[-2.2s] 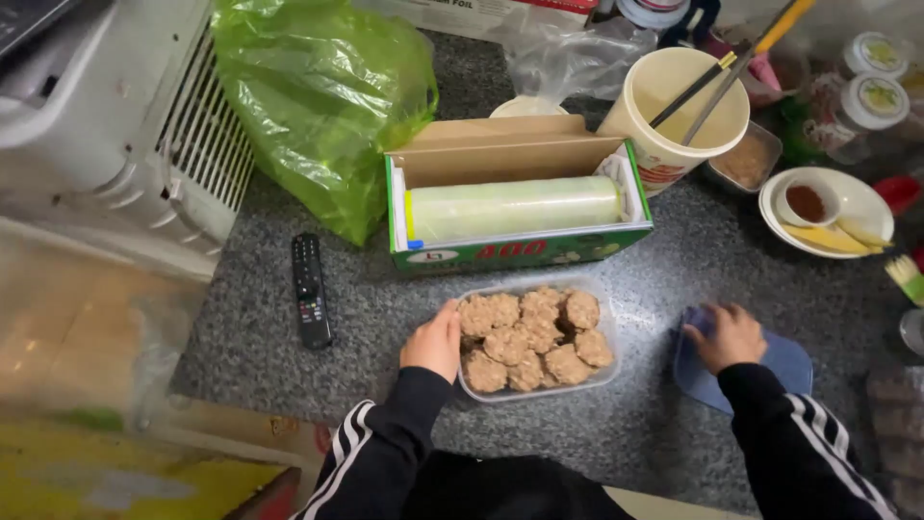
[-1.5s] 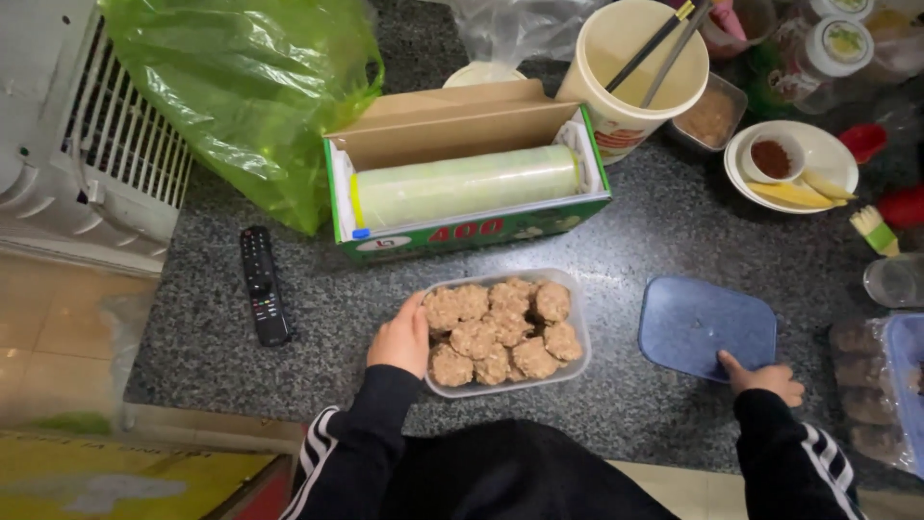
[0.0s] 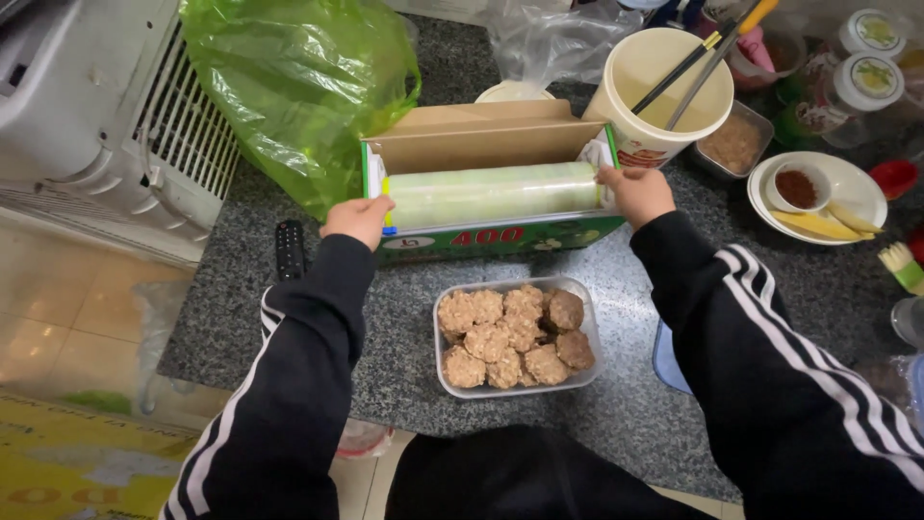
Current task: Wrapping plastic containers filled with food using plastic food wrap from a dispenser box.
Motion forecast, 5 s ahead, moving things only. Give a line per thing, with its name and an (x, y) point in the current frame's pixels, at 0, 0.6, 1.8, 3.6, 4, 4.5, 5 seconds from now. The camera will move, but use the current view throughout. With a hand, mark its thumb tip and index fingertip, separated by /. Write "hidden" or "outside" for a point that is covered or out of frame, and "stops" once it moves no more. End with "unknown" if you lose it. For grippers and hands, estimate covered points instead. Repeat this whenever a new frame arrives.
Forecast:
sheet of clear plastic wrap: (494, 199) (507, 129) (518, 305) (532, 463) outside (531, 428) (503, 370)
left hand: (389, 199)/(381, 206) (352, 57)/(336, 61) (405, 393)/(420, 391) outside outside outside outside
right hand: (595, 167)/(604, 175) (698, 71)/(675, 39) (668, 354)/(652, 363) outside/(899, 458) outside outside (641, 513)/(628, 508)

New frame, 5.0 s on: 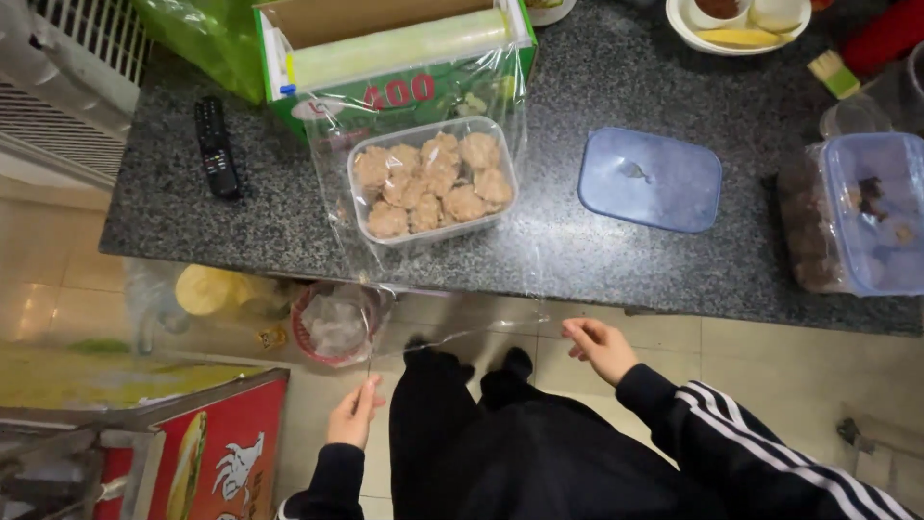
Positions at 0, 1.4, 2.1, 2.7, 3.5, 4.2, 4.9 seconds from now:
blue plastic lid: (650, 179) (650, 179) (650, 179) (650, 179) (650, 179) (680, 197) (454, 177)
sheet of clear plastic wrap: (433, 217) (384, 82) (369, 63) (376, 62) (408, 133) (409, 155) (370, 85)
left hand: (369, 386)/(378, 382) (307, 89)/(322, 109) (296, 76)/(297, 91) (310, 91)/(312, 101) (350, 269)/(353, 252) (312, 284)/(315, 281) (323, 209)/(331, 203)
right hand: (571, 326)/(564, 331) (503, 34)/(508, 50) (497, 40)/(505, 47) (497, 32)/(504, 38) (649, 190)/(649, 194) (759, 212)/(759, 215) (541, 173)/(546, 159)

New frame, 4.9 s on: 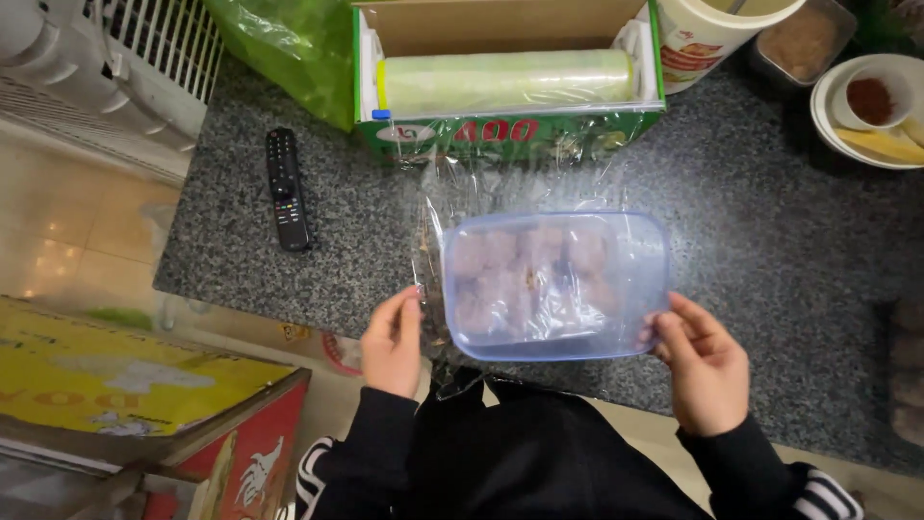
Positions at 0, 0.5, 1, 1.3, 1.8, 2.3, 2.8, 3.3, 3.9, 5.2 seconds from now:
blue plastic lid: (556, 286) (842, 415) (755, 465) (765, 472) (775, 483) (740, 467) (697, 307) (526, 282) (536, 274) (542, 270)
sheet of clear plastic wrap: (520, 238) (517, 252) (511, 259) (510, 254) (514, 252) (510, 263) (520, 222) stops
left hand: (411, 306)/(416, 292) (408, 338)/(431, 325) (421, 362)/(430, 363) (422, 370)/(429, 367) (424, 375)/(433, 373) (429, 370)/(436, 365) (376, 352)/(382, 337) (421, 295)/(423, 282) (445, 300)/(438, 283) (499, 293)/(503, 236)
right hand: (669, 320)/(672, 297) (717, 327)/(714, 329) (631, 349)/(616, 342) (640, 356)/(628, 355) (641, 355)/(654, 376) (647, 354)/(629, 349) (767, 292)/(726, 303) (620, 286)/(615, 287) (620, 273)/(620, 276) (614, 279)/(617, 240)

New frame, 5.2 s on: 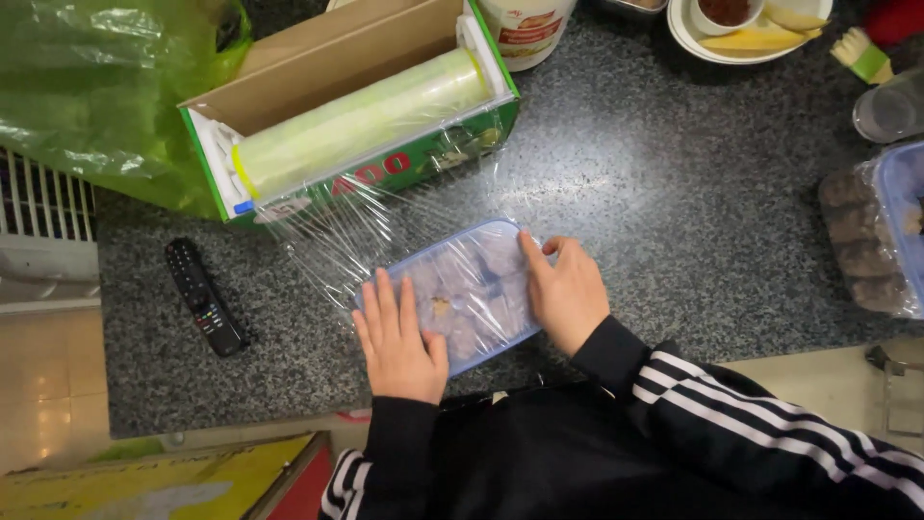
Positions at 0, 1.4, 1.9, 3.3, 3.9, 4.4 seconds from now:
sheet of clear plastic wrap: (419, 238) (419, 238) (436, 316) (419, 262) (419, 255) (422, 255)
left hand: (426, 332)/(404, 281) (422, 434)/(384, 390) (423, 496)/(432, 506) (339, 333)/(350, 316) (453, 322)/(431, 278) (354, 321)/(293, 305)
right hand: (535, 273)/(523, 236) (575, 376)/(561, 355) (601, 402)/(608, 409) (530, 233)/(533, 231) (453, 319)/(445, 265) (514, 252)/(525, 203)

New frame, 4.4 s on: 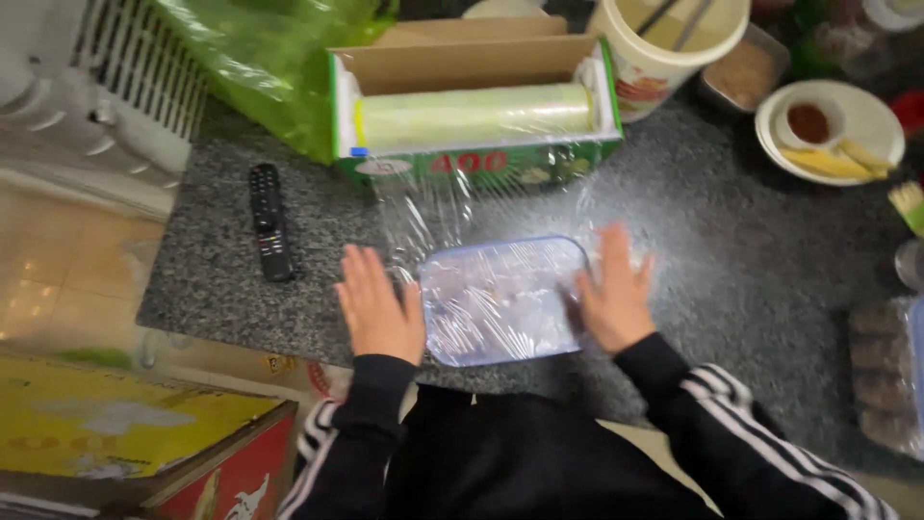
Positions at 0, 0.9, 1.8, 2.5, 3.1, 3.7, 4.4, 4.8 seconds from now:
sheet of clear plastic wrap: (491, 246) (470, 274) (490, 247) (500, 237) (505, 303) (502, 306) (504, 292) (514, 291)
left hand: (415, 283)/(368, 249) (386, 173)/(382, 173) (374, 161)/(373, 164) (373, 168)/(372, 170) (395, 345)/(400, 347) (388, 355)/(385, 339) (499, 289)/(477, 243) (508, 299)/(456, 249)
right hand: (578, 269)/(600, 229) (346, 156)/(359, 142) (607, 124)/(630, 115) (600, 147)/(603, 148) (632, 301)/(629, 300) (621, 306)/(617, 296) (501, 295)/(526, 242) (585, 283)/(609, 241)

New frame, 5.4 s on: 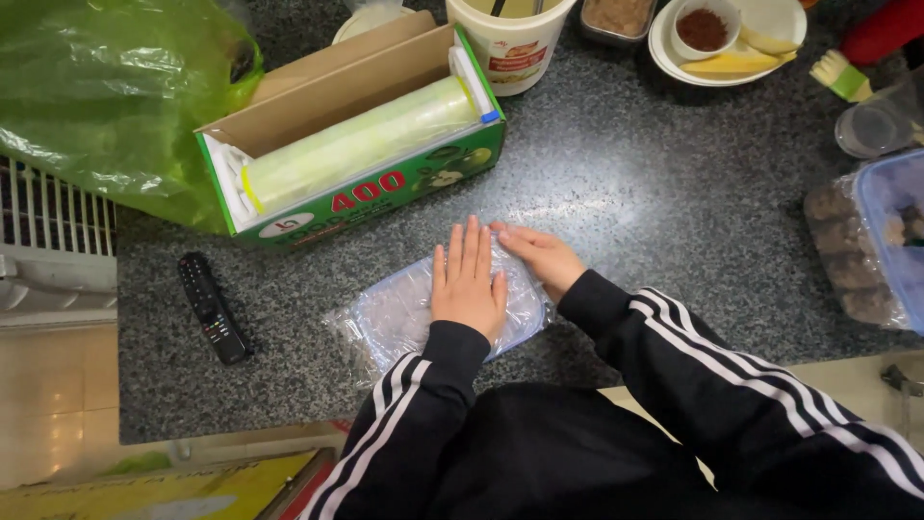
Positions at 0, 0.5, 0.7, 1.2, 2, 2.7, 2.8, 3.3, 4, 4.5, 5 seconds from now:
left hand: (503, 274)/(485, 229) (495, 280)/(485, 230) (499, 285)/(505, 236) (519, 296)/(522, 247) (511, 307)/(512, 249) (530, 323)/(538, 279) (533, 330)/(538, 284) (537, 336)/(547, 292) (532, 338)/(542, 310) (531, 340)/(529, 313) (535, 348)/(542, 311)
right hand: (497, 231)/(494, 226) (499, 268)/(488, 244) (527, 282)/(510, 277) (552, 255)/(526, 263) (516, 299)/(511, 258) (567, 350)/(564, 327) (551, 350)/(559, 317) (554, 322)/(548, 322) (552, 347)/(538, 337) (552, 350)/(534, 312) (552, 344)/(549, 290)

